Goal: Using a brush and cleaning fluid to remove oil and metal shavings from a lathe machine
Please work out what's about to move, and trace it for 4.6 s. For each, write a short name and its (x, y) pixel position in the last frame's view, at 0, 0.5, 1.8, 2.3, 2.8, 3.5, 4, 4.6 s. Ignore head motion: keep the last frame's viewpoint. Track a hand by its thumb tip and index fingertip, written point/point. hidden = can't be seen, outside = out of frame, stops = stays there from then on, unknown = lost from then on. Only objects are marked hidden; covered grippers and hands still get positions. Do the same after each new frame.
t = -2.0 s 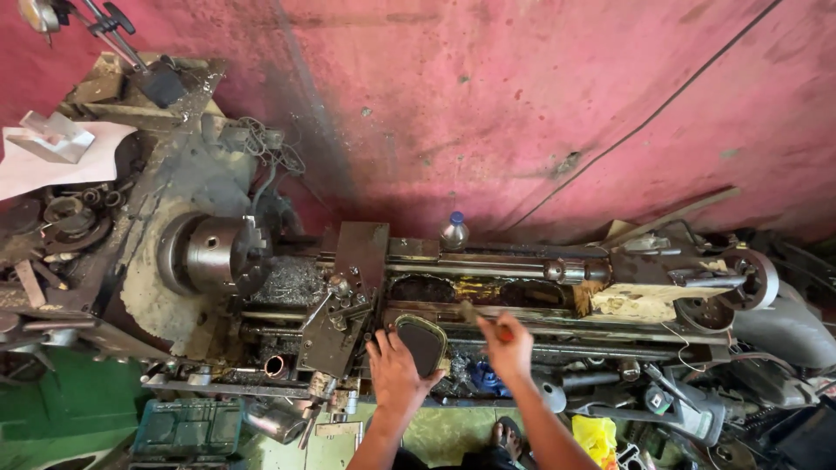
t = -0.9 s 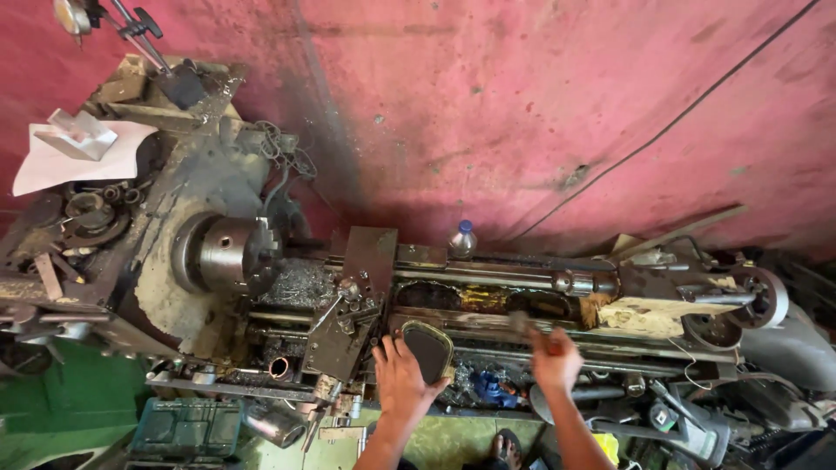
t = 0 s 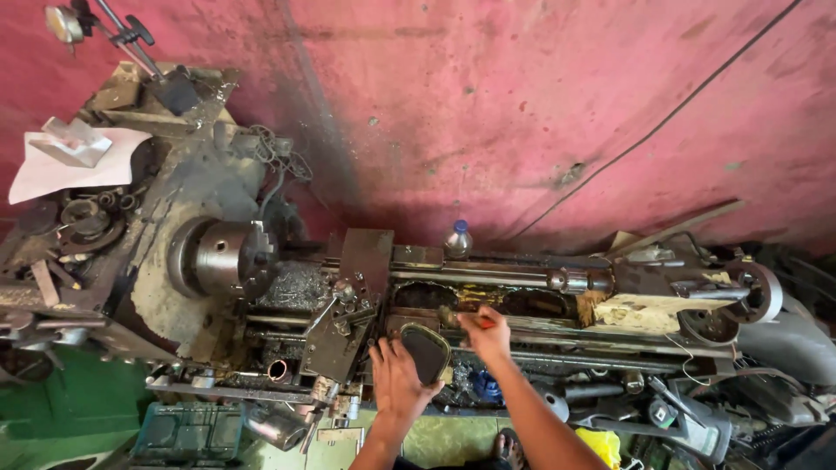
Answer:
small red-handled paintbrush: (465, 319) (464, 299) (427, 293) (412, 294) (412, 297) (416, 289) (422, 301) (422, 299)
plastic tub of dark cleaning fluid: (425, 352) (422, 372) (433, 376) (427, 384) stops
left hand: (445, 386)/(392, 339) (440, 410)/(385, 349) (452, 417)/(400, 353) (445, 425)/(396, 360) (445, 422)/(397, 360) (442, 424)/(392, 365) (442, 425)/(392, 362) (443, 422)/(395, 358)
right hand: (461, 318)/(470, 324) (468, 303)/(474, 307) (422, 292)/(440, 295) (404, 291)/(430, 295) (399, 293)/(424, 295) (406, 290)/(430, 292) (419, 305)/(437, 292) (418, 297)/(428, 280)

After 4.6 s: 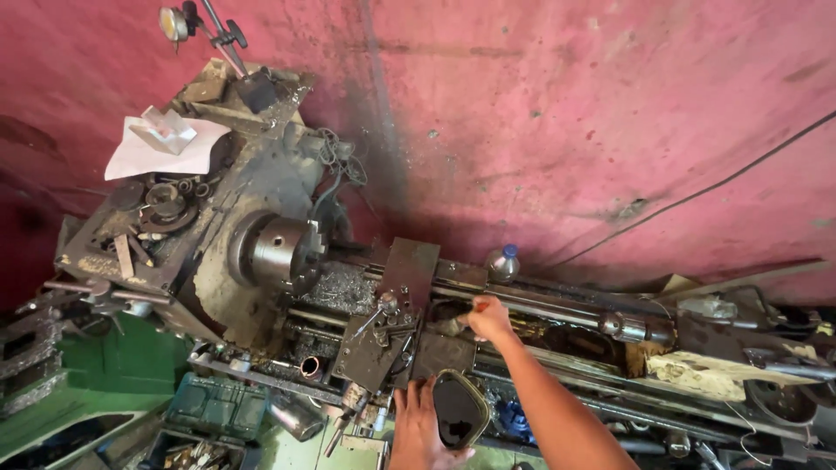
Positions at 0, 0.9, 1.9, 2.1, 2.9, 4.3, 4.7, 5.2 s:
small red-handled paintbrush: (462, 320) (532, 341) (522, 366) (553, 369) (592, 374) (523, 413) (526, 408) (511, 426)
plastic tub of dark cleaning fluid: (458, 409) (466, 404) (482, 423) (484, 424) (475, 403) stops
left hand: (472, 453)/(430, 378) (475, 452)/(436, 367) outside/(454, 387) outside/(460, 384) (487, 446)/(438, 361) (492, 449)/(437, 367) (494, 445)/(440, 377) (490, 444)/(451, 401)
right hand: (460, 318)/(471, 301) (537, 349)/(549, 353) (512, 365)/(523, 380) (551, 378)/(554, 367) (589, 370)/(611, 394) (511, 406)/(542, 428) (528, 399)/(559, 424) (508, 420)/(511, 425)

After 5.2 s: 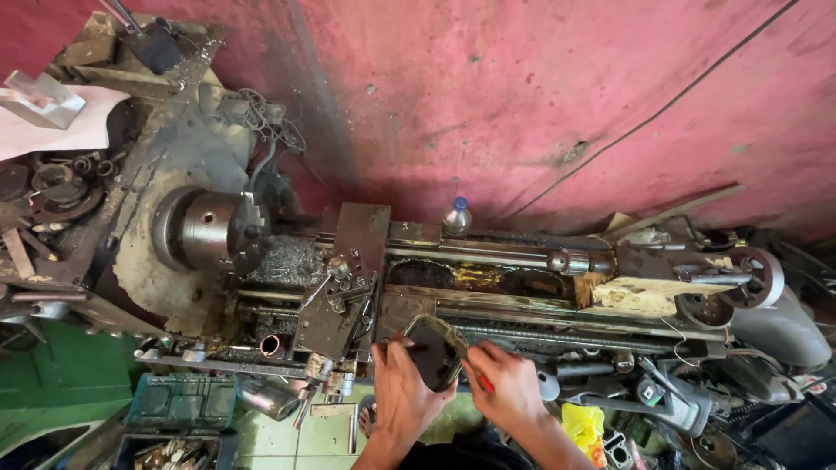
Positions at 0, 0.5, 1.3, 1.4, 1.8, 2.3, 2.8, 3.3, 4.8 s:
small red-handled paintbrush: (470, 367) (486, 334) (516, 305) (540, 308) (463, 281) (452, 283) (533, 301) (495, 303) (574, 311)
plastic tub of dark cleaning fluid: (434, 352) (422, 359) (418, 368) (419, 368) (406, 371) (396, 373) (414, 357) (422, 358) (439, 365)
left hand: (454, 387)/(412, 354) (448, 388)/(402, 362) (441, 402)/(397, 369) (437, 404)/(396, 370) (427, 405)/(383, 375) (418, 404)/(370, 379) (435, 393)/(389, 361) (440, 394)/(396, 358) (456, 400)/(413, 368)
right hand: (467, 362)/(470, 366) (488, 328)/(491, 332) (512, 305)/(526, 298) (540, 308)/(550, 315) (461, 278)/(472, 287) (447, 283)/(468, 270) (527, 295)/(537, 299) (490, 302)/(504, 307) (572, 323)/(569, 325)

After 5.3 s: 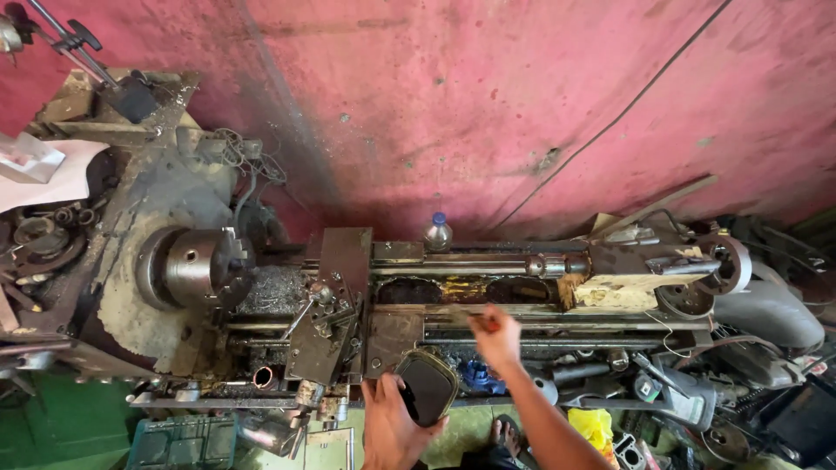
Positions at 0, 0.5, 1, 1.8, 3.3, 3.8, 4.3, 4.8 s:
small red-handled paintbrush: (481, 319) (547, 322) (474, 317) (447, 294) (457, 307) (498, 321) (482, 323) (534, 319)
plastic tub of dark cleaning fluid: (426, 386) (418, 389) (405, 388) (403, 391) (415, 385) (411, 382) (409, 364) (402, 354)
left hand: (446, 420)/(403, 393) (437, 423)/(393, 394) (424, 421)/(381, 397) (426, 422)/(378, 395) (435, 420)/(391, 387) (427, 416)/(386, 388) (433, 391)/(385, 366) (430, 373)/(383, 343)
right hand: (472, 322)/(477, 327) (546, 332)/(544, 337) (465, 316)/(475, 315) (440, 291)/(458, 297) (455, 310)/(460, 316) (494, 320)/(516, 330) (471, 318)/(494, 325) (544, 327)/(539, 326)

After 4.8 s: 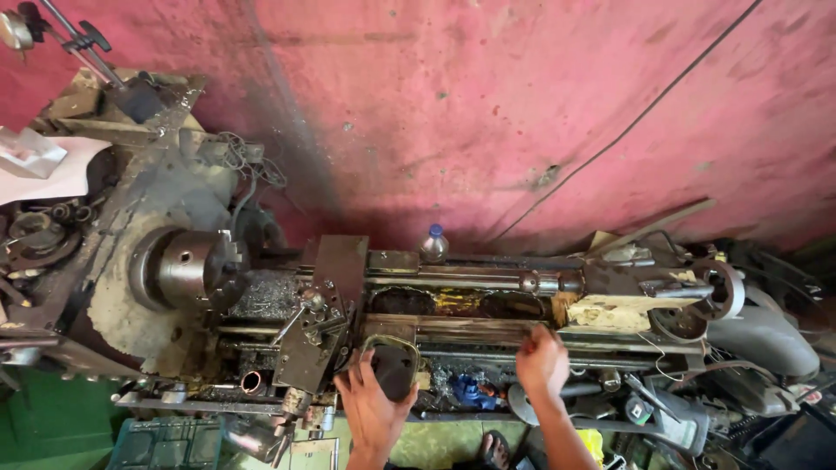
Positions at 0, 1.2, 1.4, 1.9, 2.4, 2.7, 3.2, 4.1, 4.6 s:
small red-handled paintbrush: (525, 337) (503, 325) (470, 329) (462, 329) (449, 319) (471, 310) (475, 308) (525, 319) (507, 330)
plastic tub of dark cleaning fluid: (391, 367) (389, 355) stops
left hand: (418, 387)/(372, 355) (418, 365)/(358, 329) (417, 369)/(363, 330) (422, 373)/(373, 320) stops
right hand: (535, 346)/(529, 345) (509, 343)/(497, 330) (467, 325)/(492, 332) (459, 325)/(483, 335) (444, 316)/(467, 326) (464, 307)/(483, 315) (467, 303)/(482, 299) (519, 335)/(520, 331) (502, 340)/(501, 333)

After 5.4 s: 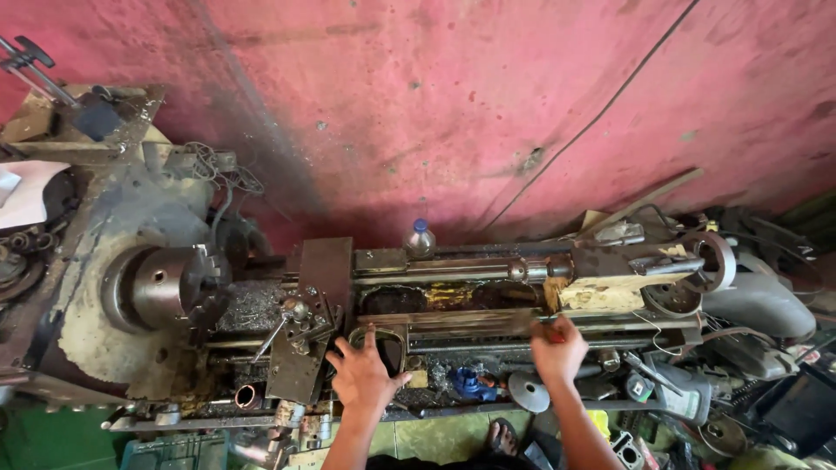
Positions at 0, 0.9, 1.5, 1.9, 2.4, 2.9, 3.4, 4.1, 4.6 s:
small red-handled paintbrush: (539, 328) (546, 312) (550, 316) (548, 333) (582, 333) (581, 331) (513, 329) (509, 326) (462, 335)
right hand: (535, 324)/(546, 340) (543, 322)/(549, 333) (549, 322)/(563, 340) (545, 333)/(548, 353) (584, 336)/(604, 339) (582, 338)/(597, 343) (519, 331)/(538, 331) (506, 329)/(510, 330) (464, 341)/(462, 347)

